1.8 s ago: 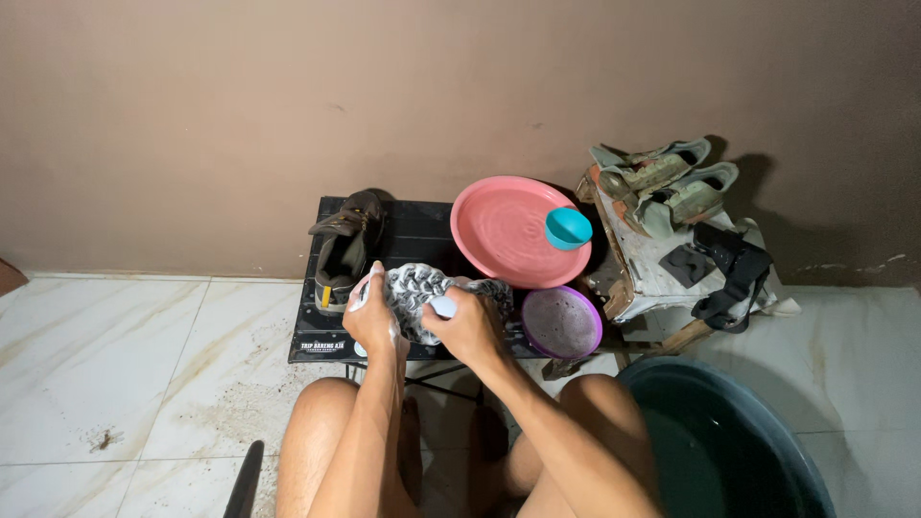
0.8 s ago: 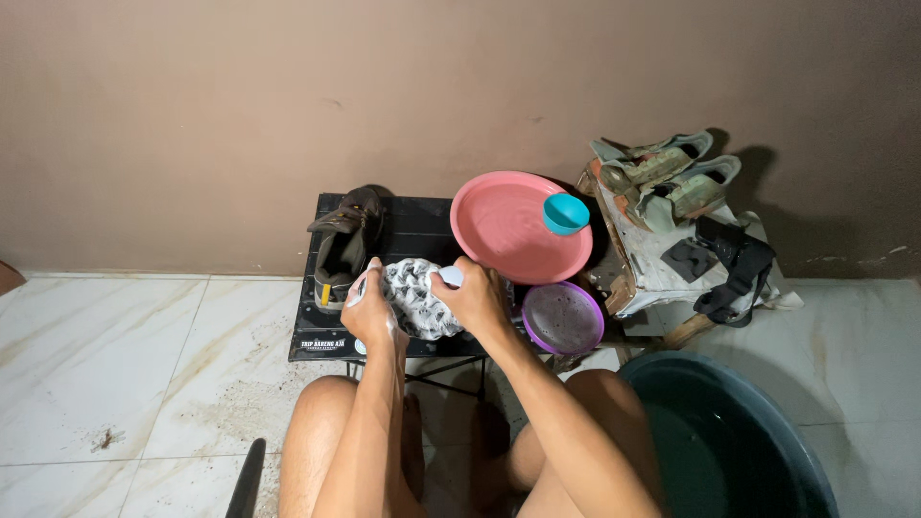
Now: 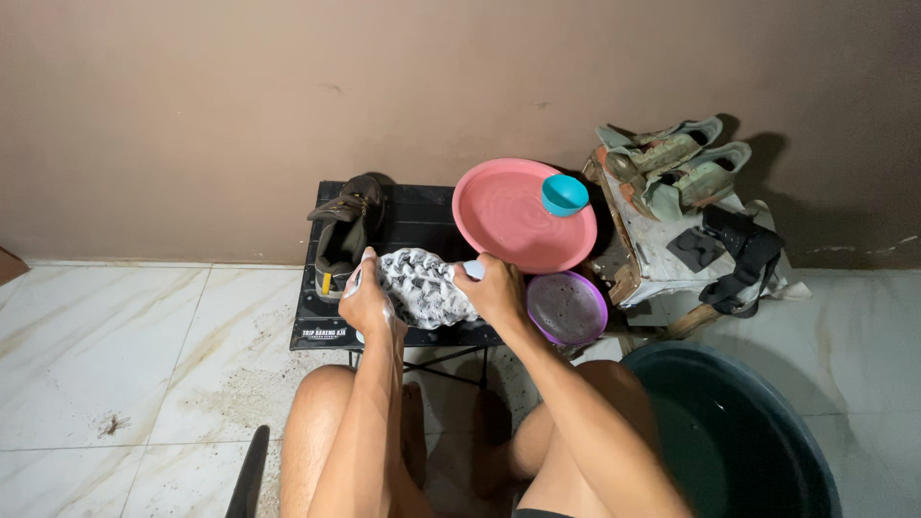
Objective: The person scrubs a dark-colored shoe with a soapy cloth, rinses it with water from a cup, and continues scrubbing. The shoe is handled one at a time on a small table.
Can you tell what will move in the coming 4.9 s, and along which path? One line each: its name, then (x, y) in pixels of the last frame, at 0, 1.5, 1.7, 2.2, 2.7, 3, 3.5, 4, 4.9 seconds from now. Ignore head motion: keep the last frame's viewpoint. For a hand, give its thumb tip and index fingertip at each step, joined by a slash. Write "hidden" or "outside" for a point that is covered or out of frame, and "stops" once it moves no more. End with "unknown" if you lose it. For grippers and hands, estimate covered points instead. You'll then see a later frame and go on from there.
white scrub brush: (471, 270) (425, 306) (466, 288) (445, 295) (569, 307) stops
small teal cup: (564, 194) (564, 194) (564, 194) (564, 194) (564, 194) (564, 194) (564, 194) (558, 149) (540, 130)
left hand: (373, 247)/(372, 259) (358, 260)/(363, 278) (358, 260)/(365, 274) (356, 252)/(363, 273) (338, 259)/(344, 256) (359, 258)/(350, 248) (520, 370)/(520, 356) (513, 327)/(508, 326) (425, 271)/(387, 233)
right hand: (454, 265)/(478, 277) (414, 293)/(428, 314) (458, 273)/(471, 292) (431, 285)/(443, 302) (554, 278)/(568, 273) (550, 284)/(560, 279) (552, 224)/(557, 227) (546, 185)/(558, 206) (525, 220)/(529, 222)

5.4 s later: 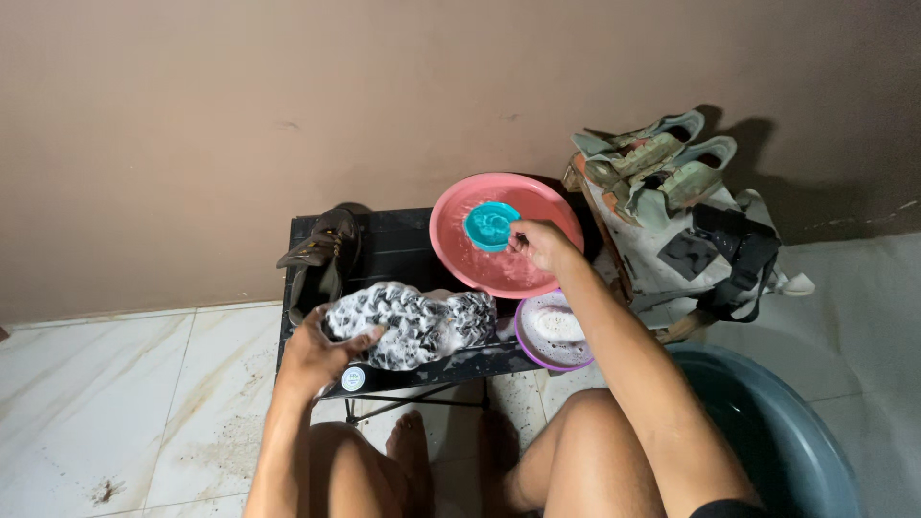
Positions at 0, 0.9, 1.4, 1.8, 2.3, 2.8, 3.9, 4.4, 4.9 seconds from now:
small teal cup: (492, 226) (443, 212) (434, 208) (437, 213) (435, 220) (429, 220) (419, 234) (407, 255) (440, 257)
left hand: (380, 333)/(342, 307) (422, 273)/(395, 238) (427, 272)/(412, 238) (422, 269)/(410, 230) (432, 282)/(408, 228) (428, 266)/(396, 240) (346, 268)/(337, 267) (338, 276)/(338, 277) (332, 269)/(333, 269)
right hand: (508, 233)/(509, 231) (474, 200)/(479, 204) (463, 198)/(469, 200) (466, 204)/(471, 203) (462, 211)/(466, 209) (454, 214)/(463, 210) (442, 234)/(456, 219) (430, 253)/(439, 231) (459, 257)/(469, 236)

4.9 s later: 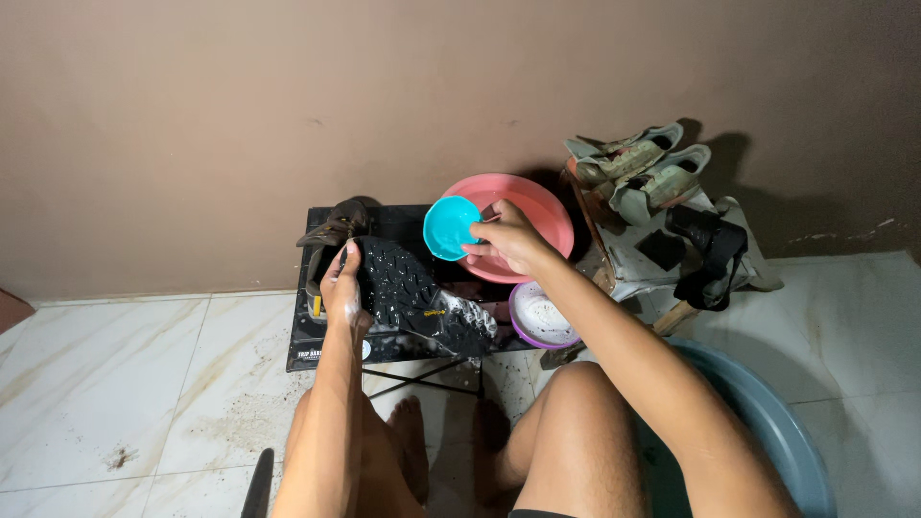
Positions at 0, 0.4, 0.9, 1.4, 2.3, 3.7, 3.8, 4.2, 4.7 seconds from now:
small teal cup: (453, 227) (464, 250) (472, 257) (471, 264) (484, 244) (469, 238) stops
left hand: (353, 240)/(352, 242) (343, 242)/(345, 245) (333, 241)/(335, 245) (322, 240)/(324, 243) (318, 241)/(320, 244) (327, 254)/(323, 255) (329, 254)/(324, 254) (332, 251)/(326, 251) (332, 253)/(333, 247)
right hand: (470, 233)/(479, 216) (479, 252)/(485, 230) (492, 260)/(496, 237) (493, 263)/(497, 238) (499, 252)/(512, 230) (525, 327)/(532, 301) (524, 327)/(531, 301) (514, 316)/(531, 282) (522, 294)/(536, 276)

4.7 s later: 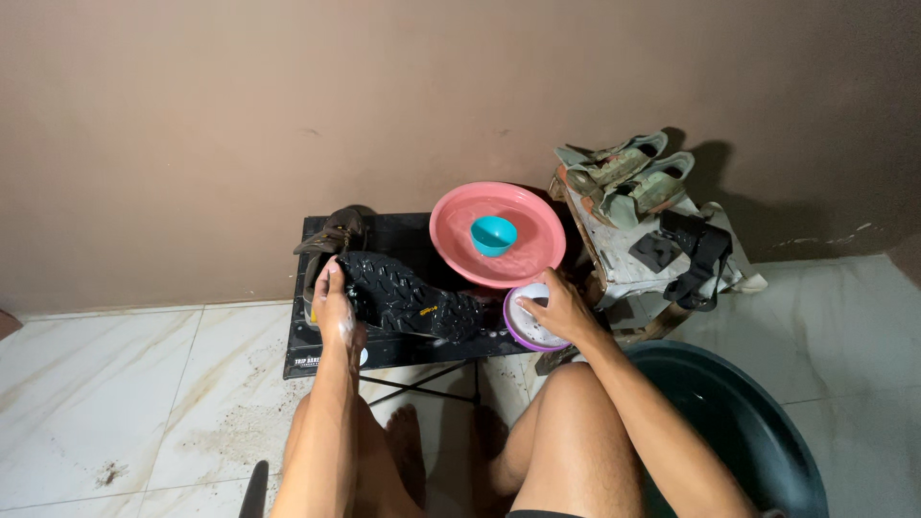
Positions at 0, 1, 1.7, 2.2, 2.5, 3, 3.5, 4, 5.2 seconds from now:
white scrub brush: (535, 304) (534, 301) (534, 303) (533, 304) (538, 299) (542, 295) (536, 303) (517, 292) (413, 303)
left hand: (332, 262)/(333, 257) (372, 268)/(332, 275) (374, 269)/(341, 270) (368, 280)/(338, 266) (369, 278)/(338, 265) (369, 282)/(342, 265) (360, 267)/(340, 261) (336, 261)/(341, 260) (346, 264)/(344, 278)
right hand: (520, 300)/(533, 282) (522, 305)/(533, 288) (521, 306)/(533, 288) (521, 311)/(530, 293) (523, 304)/(535, 287) (528, 295)/(540, 279) (525, 313)/(535, 297) (503, 291)/(515, 275) (396, 301)/(412, 288)

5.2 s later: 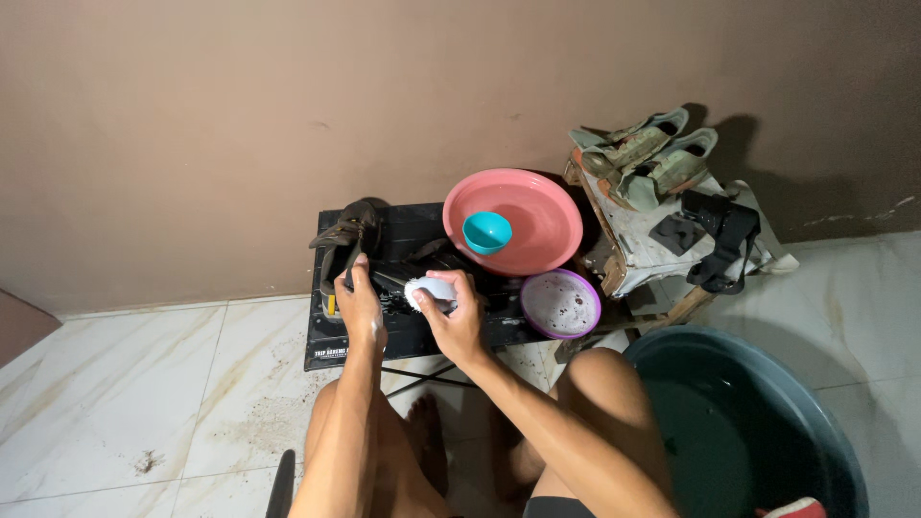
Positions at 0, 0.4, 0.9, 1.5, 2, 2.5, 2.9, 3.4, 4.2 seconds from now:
dark hiking shoe: (412, 281) (414, 280) (409, 277) (410, 281) (419, 282) (410, 281) (407, 280) (403, 279) (453, 284)
white scrub brush: (430, 292) (455, 292) (435, 291) (439, 290) (471, 288) (446, 287) (432, 283) (429, 283) (389, 256)
right hand: (413, 291)/(429, 277) (438, 292)/(453, 277) (416, 291)/(431, 275) (422, 288)/(435, 273) (456, 284)/(466, 272) (432, 286)/(443, 272) (410, 283)/(424, 267) (411, 282)/(421, 264) (367, 252)/(377, 234)

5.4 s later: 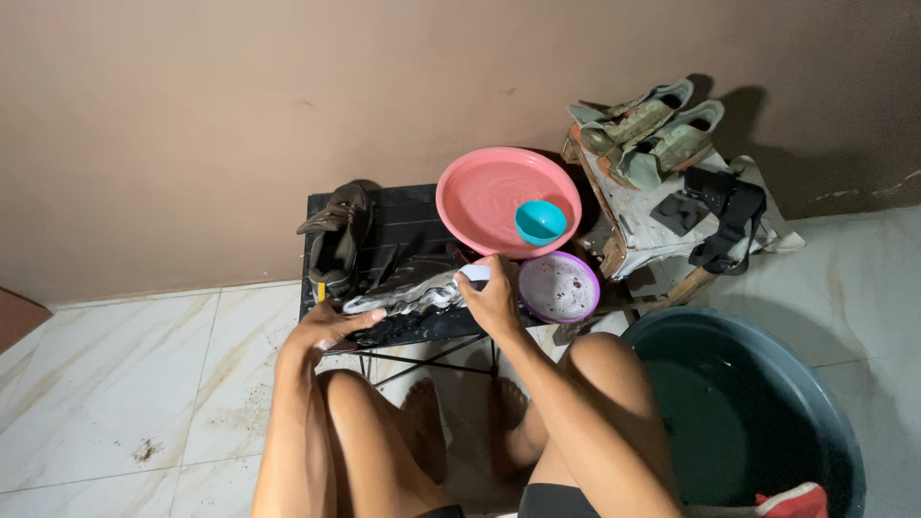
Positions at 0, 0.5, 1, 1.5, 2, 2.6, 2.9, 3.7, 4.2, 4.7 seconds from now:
white scrub brush: (473, 275) (476, 270) (454, 283) (446, 297) (433, 305) (452, 296) (463, 292) (416, 303) (410, 304) (466, 269)
left hand: (379, 312)/(340, 308) (388, 336)/(381, 295) (379, 337)/(386, 294) (378, 337)/(388, 298) (378, 338)/(387, 299) (379, 337)/(387, 299) (378, 336)/(383, 295) (383, 334)/(376, 291) (376, 339)/(364, 269) (378, 341)/(370, 270)
right hand: (457, 276)/(477, 267) (462, 273)/(477, 267) (441, 290)/(455, 282) (433, 303)/(445, 293) (419, 312)/(433, 303) (439, 301)/(454, 293) (454, 292)/(467, 289) (403, 306)/(413, 296) (395, 308)/(406, 298) (450, 270)/(465, 264)

